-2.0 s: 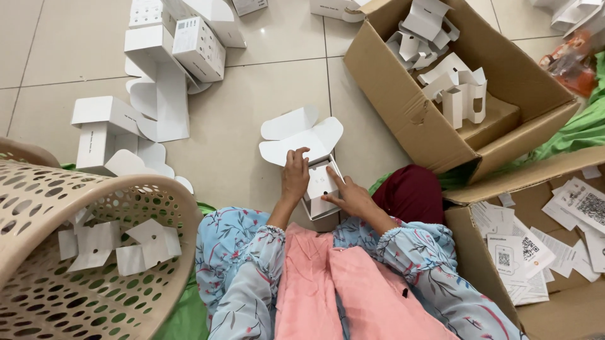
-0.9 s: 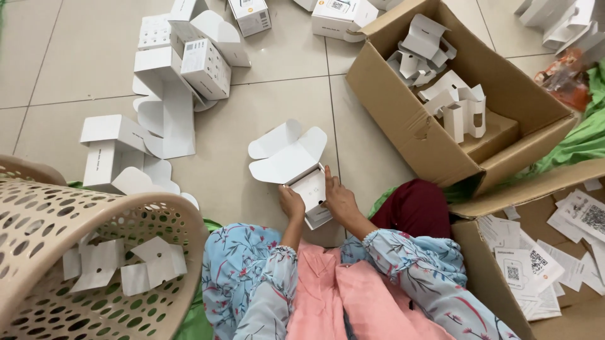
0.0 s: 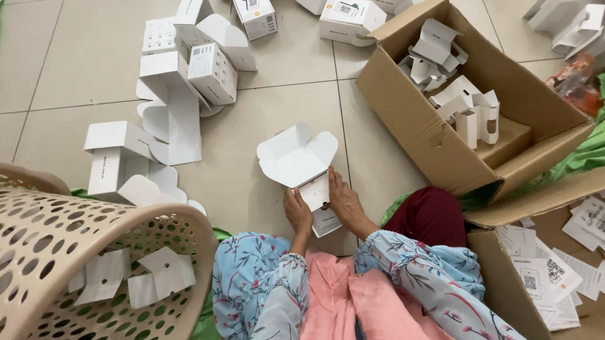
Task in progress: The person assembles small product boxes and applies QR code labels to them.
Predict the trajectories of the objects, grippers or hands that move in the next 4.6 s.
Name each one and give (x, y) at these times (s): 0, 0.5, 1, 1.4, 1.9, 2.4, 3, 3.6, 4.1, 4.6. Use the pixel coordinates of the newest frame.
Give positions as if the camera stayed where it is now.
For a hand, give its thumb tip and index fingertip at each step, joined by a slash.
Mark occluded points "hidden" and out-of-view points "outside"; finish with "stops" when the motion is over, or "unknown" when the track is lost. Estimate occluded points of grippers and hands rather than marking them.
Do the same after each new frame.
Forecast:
white product box with QR print: (310, 187) (317, 193) (324, 197) (323, 193) (322, 186) (323, 198) (322, 196) stops
white cardboard insert with round hole: (316, 195) (318, 202) (321, 204) (322, 200) (326, 196) (327, 209) (325, 207) (322, 208) (320, 207) hidden
left hand: (296, 189)/(293, 188) (299, 189)/(299, 188) (306, 188)/(300, 182) (296, 180)/(294, 168) (308, 187)/(297, 171) (308, 207)/(300, 173) (308, 207)/(300, 172) (302, 207)/(297, 170) (302, 205)/(292, 172) (299, 202)/(296, 173)
right hand: (329, 202)/(334, 167) (336, 208)/(342, 176) (334, 214)/(345, 181) (332, 197)/(348, 181) (351, 182)/(350, 166) (353, 192)/(346, 176) (352, 192)/(345, 174) (348, 192)/(343, 176) (347, 194)/(342, 178) (349, 179)/(343, 180)

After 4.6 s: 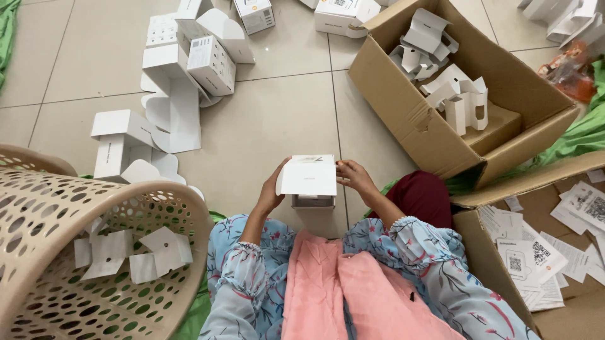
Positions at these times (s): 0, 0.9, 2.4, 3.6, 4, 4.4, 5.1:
white product box with QR print: (310, 179) (313, 182) (311, 179) (310, 180) (308, 177) (309, 182) (323, 194)
left hand: (291, 185)/(288, 156) (290, 178)/(293, 168) (298, 170)/(287, 168) (300, 178)/(291, 175) (295, 181)/(288, 174) (299, 185)/(295, 181) (310, 198)/(307, 196)
right hand: (339, 162)/(335, 165) (330, 172)/(330, 160) (323, 179)/(331, 179) (326, 187)/(324, 157) (329, 193)/(326, 162) (322, 205)/(338, 165) (330, 207)/(327, 212)

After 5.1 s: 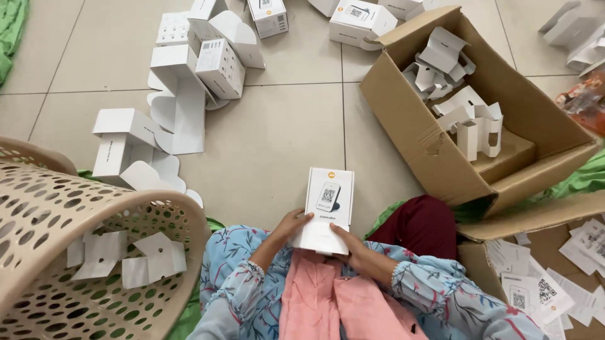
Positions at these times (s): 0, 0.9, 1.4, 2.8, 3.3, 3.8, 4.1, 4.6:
white product box with QR print: (326, 208) (300, 12) stops
white product box with rounded flaps: (220, 68) (220, 62) (271, 109) (324, 182) (331, 178) (330, 173) (308, 171) (313, 169)
left hand: (313, 214)/(310, 211) (226, 69)/(192, 57) (272, 140)/(273, 111) (266, 175)/(273, 175) (300, 186)/(294, 183) (275, 159)/(282, 162) (256, 169)/(259, 170) (309, 212)/(307, 213)
right hand: (333, 226)/(329, 229) (322, 168)/(315, 122) (321, 176)/(318, 133) (367, 160)/(356, 160) (328, 181)/(329, 165) (314, 178)/(314, 174) (286, 165)/(290, 159) (326, 179)/(330, 153)

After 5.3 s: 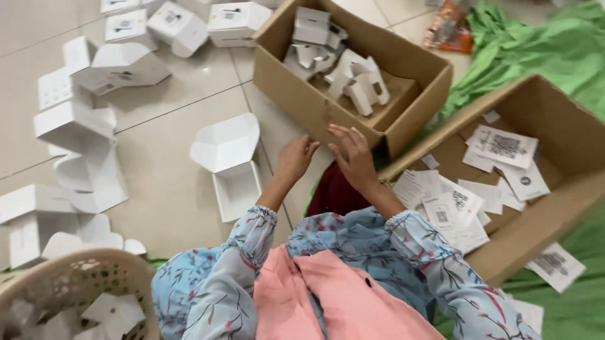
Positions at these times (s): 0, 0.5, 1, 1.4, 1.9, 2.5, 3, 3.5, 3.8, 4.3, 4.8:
bunch of white leaflets and cards: hidden (419, 192) (413, 189) (412, 191) (419, 185) (422, 169) (433, 176) (445, 180) (442, 170) (455, 171) (457, 174)
left hand: (319, 144)/(312, 144) (407, 189)/(405, 180) (406, 178)/(405, 172) (411, 174)/(401, 185) (413, 184)/(416, 185) (412, 175)/(418, 171) (415, 173)/(418, 168) (424, 179)/(424, 172) (421, 165)/(423, 152) (417, 161)/(425, 144) (410, 160)/(424, 151)
right hand: (331, 145)/(331, 128) (433, 188)/(445, 176) (412, 197)/(433, 166) (417, 190)/(427, 177) (425, 205)/(425, 186) (425, 189)/(423, 177) (433, 180)/(463, 163) (468, 173)/(478, 167) (439, 184)/(456, 169) (481, 170)/(485, 166) (491, 174)/(490, 174)

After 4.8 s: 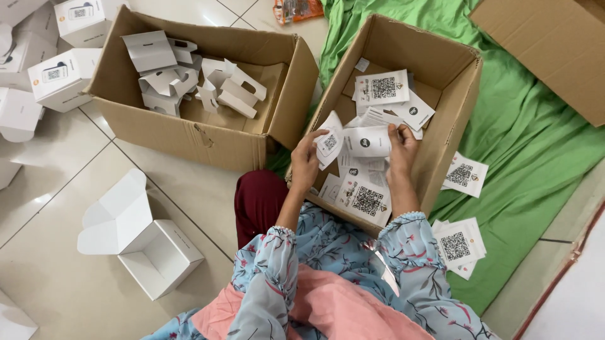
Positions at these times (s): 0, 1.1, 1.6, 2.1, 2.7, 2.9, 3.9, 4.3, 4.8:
bunch of white leaflets and cards: (361, 142) (354, 150) (324, 133) (320, 137) (252, 163) (215, 208) (179, 257) stops
small white sachet: hidden hidden hidden hidden (290, 158) (227, 214) hidden hidden hidden
folded white cardboard tray insert: (233, 89) (233, 89) (233, 89) (233, 89) (233, 89) (233, 89) (233, 89) (246, 89) (199, 124)
left hand: (315, 146)/(323, 132) (341, 152)/(333, 146) (301, 137)/(303, 141) (296, 140)/(295, 133) (236, 179)/(228, 168) (200, 226)/(195, 215) (187, 206)/(173, 194) (236, 145)/(228, 129) (195, 175)/(181, 166)
right hand: (392, 126)/(392, 126) (374, 127)/(376, 134) (405, 127)/(427, 122) (315, 184)/(314, 178) (291, 163)/(298, 157) (221, 219)/(226, 211) (190, 187)/(184, 175) (251, 129)/(245, 110) (221, 155)/(204, 151)

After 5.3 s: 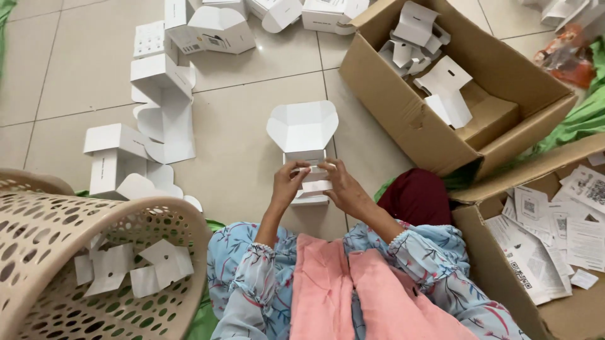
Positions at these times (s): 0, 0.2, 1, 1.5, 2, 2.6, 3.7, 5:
folded white cardboard tray insert: (313, 183) (308, 187) (302, 171) (302, 173) (297, 177) (283, 183) hidden hidden
white cardboard insert with round hole: (164, 265) (164, 265) (164, 265) (164, 265) (164, 265) (149, 259) (302, 186) (316, 175)
left hand: (308, 169)/(308, 164) (304, 177)/(304, 174) (296, 181)/(294, 154) (289, 187)/(292, 157) (298, 193)/(290, 167) (168, 226)/(151, 223) (288, 157)/(298, 157) (299, 160)/(296, 162)
right hand: (324, 191)/(319, 172) (319, 195)/(315, 161) (309, 181)/(302, 160) (311, 185)/(305, 176) (309, 184)/(302, 172) (168, 241)/(162, 234) (288, 193)/(273, 162) (325, 152)/(320, 148)

